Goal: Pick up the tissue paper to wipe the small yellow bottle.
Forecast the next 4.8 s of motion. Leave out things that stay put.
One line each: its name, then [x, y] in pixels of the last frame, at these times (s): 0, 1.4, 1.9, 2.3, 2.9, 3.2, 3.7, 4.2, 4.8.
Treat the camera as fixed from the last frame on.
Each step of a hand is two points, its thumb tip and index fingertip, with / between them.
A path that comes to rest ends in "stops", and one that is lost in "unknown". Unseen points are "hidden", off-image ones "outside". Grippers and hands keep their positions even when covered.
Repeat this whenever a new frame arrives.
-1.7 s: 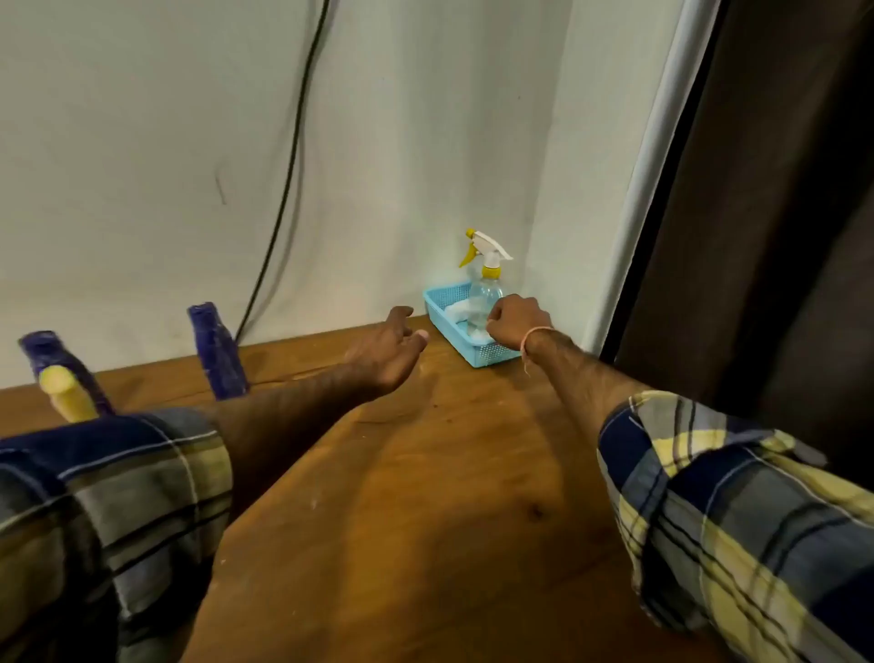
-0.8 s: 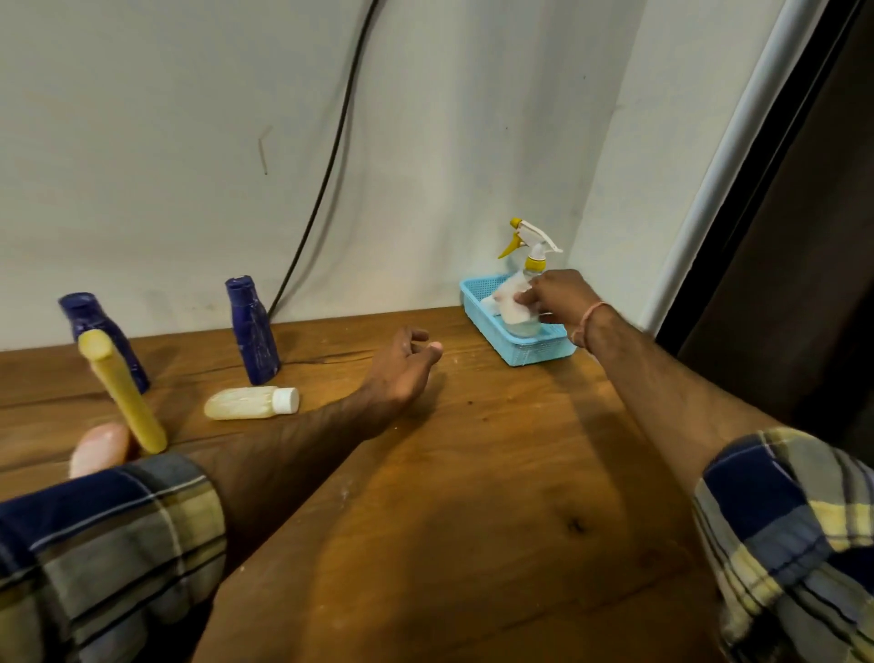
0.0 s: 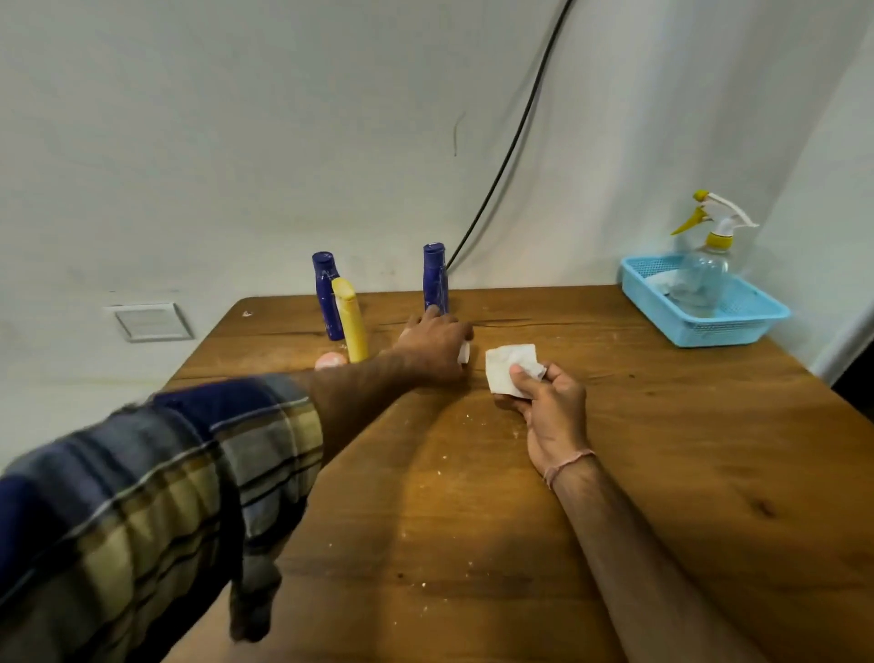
white tissue paper: [511, 368] [474, 406] [456, 426] [478, 413] [439, 429] [467, 405] [450, 408] [470, 401] [456, 401]
small yellow bottle with white cap: [463, 353] [445, 412] [443, 407] [447, 410] [441, 408] [445, 413] stops
left hand: [468, 370]/[471, 337] [428, 438]/[397, 374] [432, 435]/[393, 370] [432, 434]/[396, 371] [434, 437]/[399, 374] [427, 442]/[401, 373] [429, 438]/[399, 370] stops
right hand: [514, 368]/[520, 358] [484, 415]/[459, 399] [472, 424]/[450, 413] [498, 411]/[472, 396] [453, 432]/[434, 421] [481, 413]/[454, 397] [478, 408]/[448, 395] [481, 408]/[455, 393] [489, 399]/[462, 384]

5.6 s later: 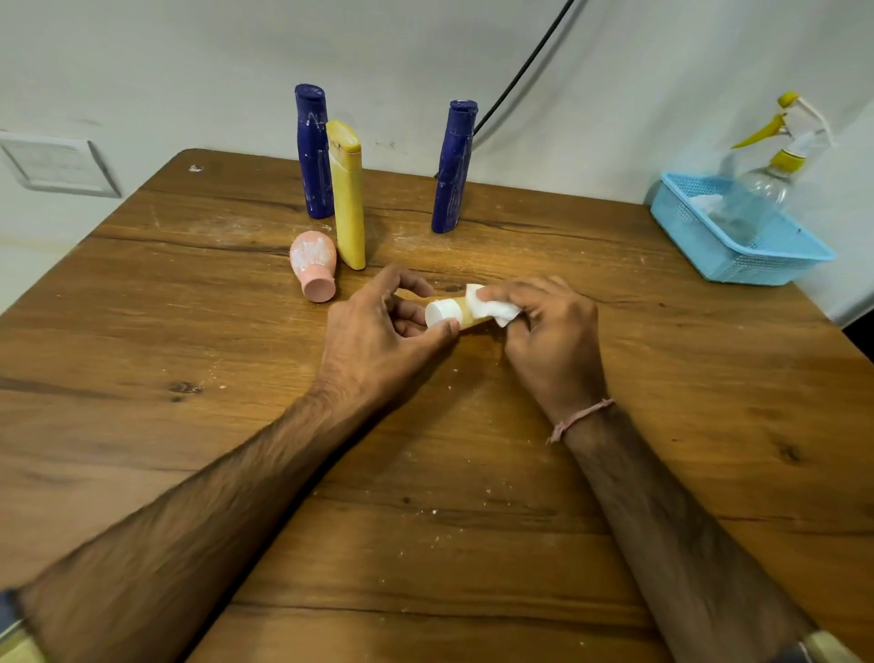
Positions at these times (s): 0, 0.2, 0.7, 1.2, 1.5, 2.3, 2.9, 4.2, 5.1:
white tissue paper: [492, 306] [470, 308] [513, 303] [511, 301] [486, 306] [495, 308] [481, 321] [467, 321] [480, 301]
small yellow bottle with white cap: [463, 312] [465, 326] [481, 320] [474, 318] [469, 320] [467, 318] [459, 319] [441, 311] [456, 312]
left hand: [453, 316]/[430, 288] [443, 295]/[433, 290] [454, 344]/[444, 300] [450, 338]/[440, 298] [454, 340]/[438, 302] [457, 335]/[433, 306] [456, 335]/[429, 311] [456, 317]/[424, 315] [454, 323]/[424, 312]
right hand: [521, 309]/[492, 282] [498, 309]/[472, 284] [532, 304]/[504, 283] [538, 306]/[510, 278] [513, 309]/[481, 285] [523, 309]/[490, 285] [507, 318]/[472, 297] [488, 321]/[459, 303] [490, 304]/[467, 284]

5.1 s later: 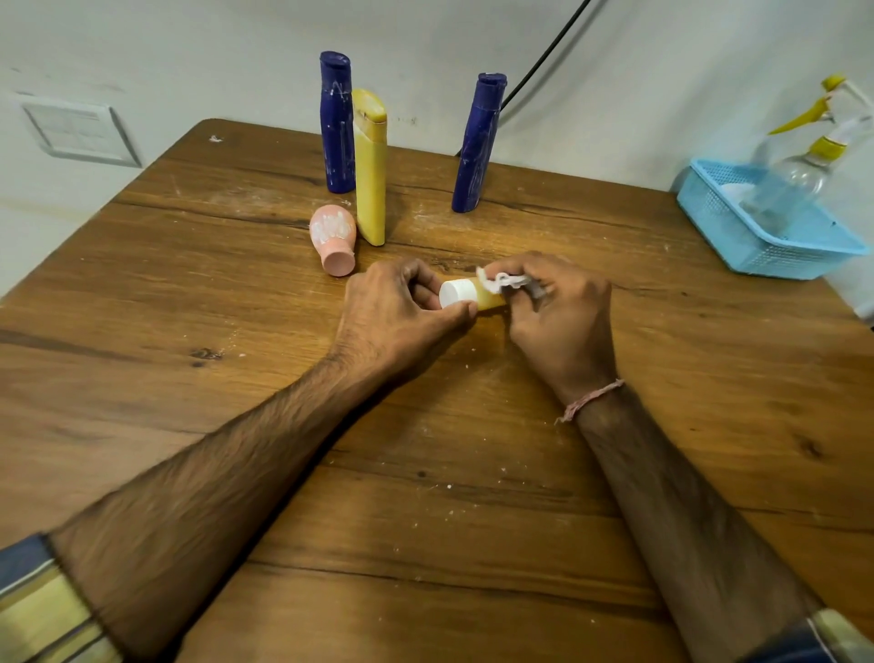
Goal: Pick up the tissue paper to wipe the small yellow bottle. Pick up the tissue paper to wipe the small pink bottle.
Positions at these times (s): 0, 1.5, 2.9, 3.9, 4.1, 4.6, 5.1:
white tissue paper: [504, 282] [603, 255] [580, 264] [539, 275] [523, 286] [473, 313] [522, 292]
small yellow bottle with white cap: [479, 291] [521, 211] [577, 213] stops
small pink bottle: [333, 238] [333, 238] [333, 238] [479, 313] [492, 305] [490, 302] [487, 300]
left hand: [476, 303]/[446, 290] [517, 241]/[515, 258] [378, 273]/[319, 273] [450, 346]/[434, 315] [473, 329]/[460, 297] [470, 330]/[457, 298] [472, 321]/[457, 294]
right hand: [514, 284]/[491, 264] [595, 256]/[611, 243] [572, 260]/[586, 249] [534, 284]/[531, 261] [539, 301]/[518, 277] [512, 319]/[469, 298] [560, 302]/[526, 276]

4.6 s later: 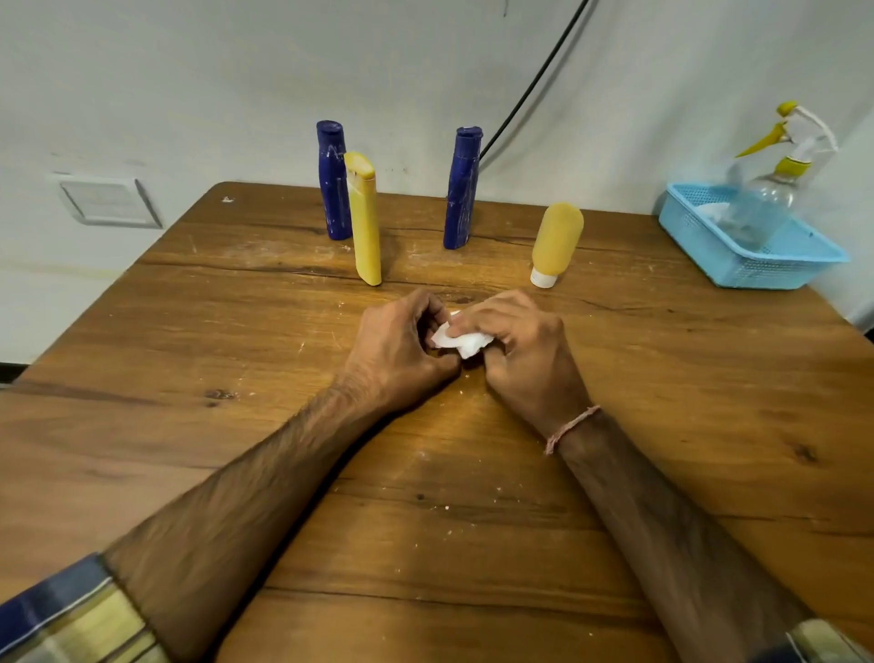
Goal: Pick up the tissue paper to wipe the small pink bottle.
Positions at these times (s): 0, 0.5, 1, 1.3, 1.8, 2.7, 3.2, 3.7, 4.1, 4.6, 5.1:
white tissue paper: [463, 340] [508, 319] [496, 326] [532, 315] [478, 329] [521, 317] [524, 325] [512, 324] [513, 321] [481, 326] [459, 326]
small pink bottle: [479, 330] [475, 328] [468, 328] [482, 325] [466, 319] [479, 333] [474, 332] [470, 329] [473, 333] [452, 330] [461, 328]
left hand: [461, 357]/[447, 328] [463, 348]/[447, 325] [464, 341]/[448, 325] [464, 337]/[447, 324] [460, 347]/[448, 317] [465, 338]/[447, 324] [468, 352]/[450, 328] [464, 346]/[451, 323] [465, 353]/[449, 319] [459, 347]/[436, 282] [461, 337]/[440, 276]
right hand: [500, 344]/[458, 327] [545, 326]/[511, 304] [523, 331]/[493, 310] [545, 322]/[519, 301] [508, 335]/[475, 316] [547, 320]/[520, 301] [534, 326]/[516, 308] [524, 333]/[498, 310] [529, 333]/[502, 309] [501, 335]/[472, 314] [498, 325]/[465, 306]

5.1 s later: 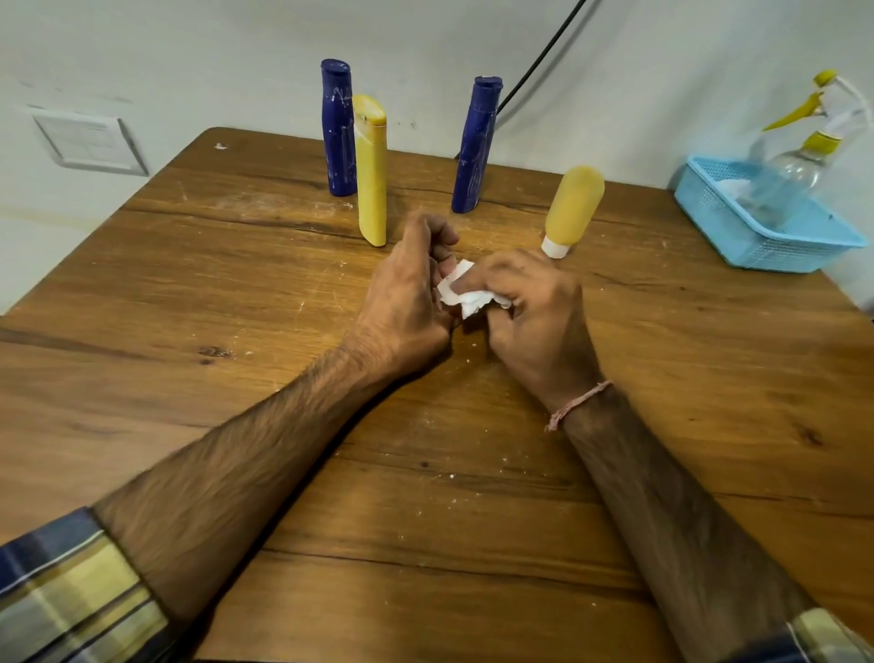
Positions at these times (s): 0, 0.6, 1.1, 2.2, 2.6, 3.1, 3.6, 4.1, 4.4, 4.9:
white tissue paper: [468, 293] [529, 271] [518, 277] [518, 279] [532, 269] [496, 280] [496, 279] [498, 278] [541, 272] [549, 261]
small pink bottle: [471, 294] [485, 291] [479, 292] [479, 283] [484, 278] [471, 289] [471, 293] [472, 286] [489, 277] [465, 223]
left hand: [470, 304]/[452, 237] [465, 303]/[456, 232] [469, 303]/[456, 232] [472, 293]/[451, 262] [469, 279]/[454, 262] [477, 299]/[466, 272] [480, 314]/[460, 268] [472, 302]/[468, 266] [465, 279]/[454, 269] [427, 254]/[441, 259]
right hand: [509, 293]/[476, 272] [544, 282]/[523, 253] [533, 284]/[510, 252] [542, 289]/[520, 257] [556, 282]/[536, 247] [514, 291]/[490, 258] [512, 290]/[485, 260] [515, 287]/[491, 259] [563, 281]/[541, 251] [539, 264]/[552, 237]

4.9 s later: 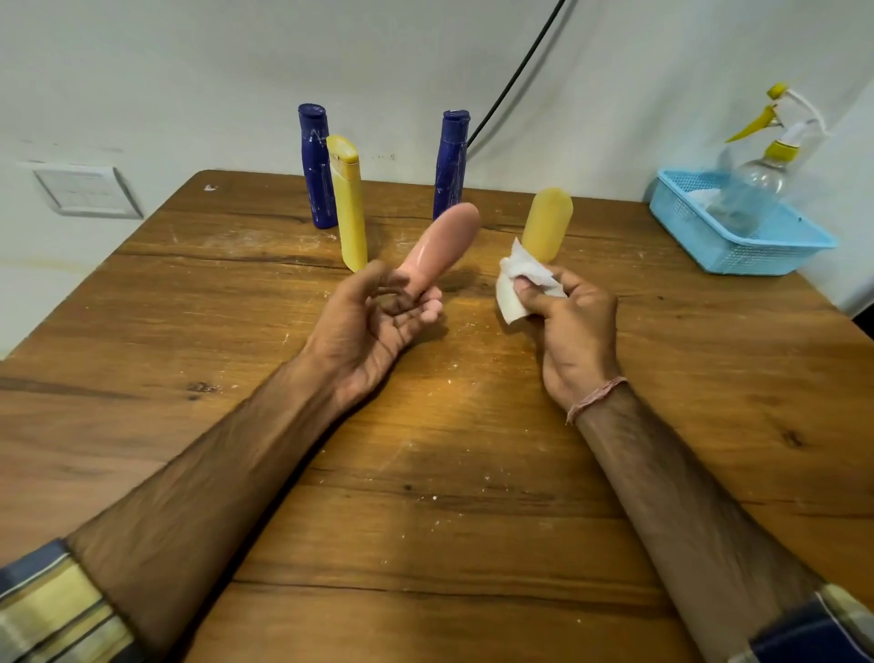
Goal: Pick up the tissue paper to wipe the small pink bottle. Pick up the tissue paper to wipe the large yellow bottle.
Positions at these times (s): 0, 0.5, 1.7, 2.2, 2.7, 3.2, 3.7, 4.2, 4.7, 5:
white tissue paper: [523, 280] [607, 263] [537, 286] [515, 299] [507, 304] [517, 279] [489, 289] [531, 278] [504, 285] [483, 317]
small pink bottle: [438, 250] [472, 261] [537, 236] stops
large yellow bottle: [348, 204] [348, 204] [348, 204] [352, 213] [351, 213] [421, 276] [448, 304] [447, 260] [420, 318] [421, 325]
left hand: [403, 281]/[420, 285] [514, 300]/[487, 268] [427, 294]/[399, 271] [383, 176]/[331, 128] [378, 183]/[345, 137] [439, 323]/[458, 257] [476, 347]/[473, 272] [479, 296]/[472, 222] [391, 357]/[368, 295] [396, 370]/[372, 311]
right hand: [514, 284]/[525, 258] [592, 268]/[613, 253] [528, 280]/[539, 258] [505, 293]/[512, 271] [497, 296]/[504, 273] [510, 283]/[522, 254] [497, 304]/[494, 264] [533, 270]/[538, 260] [502, 296]/[508, 278] [497, 325]/[477, 301]

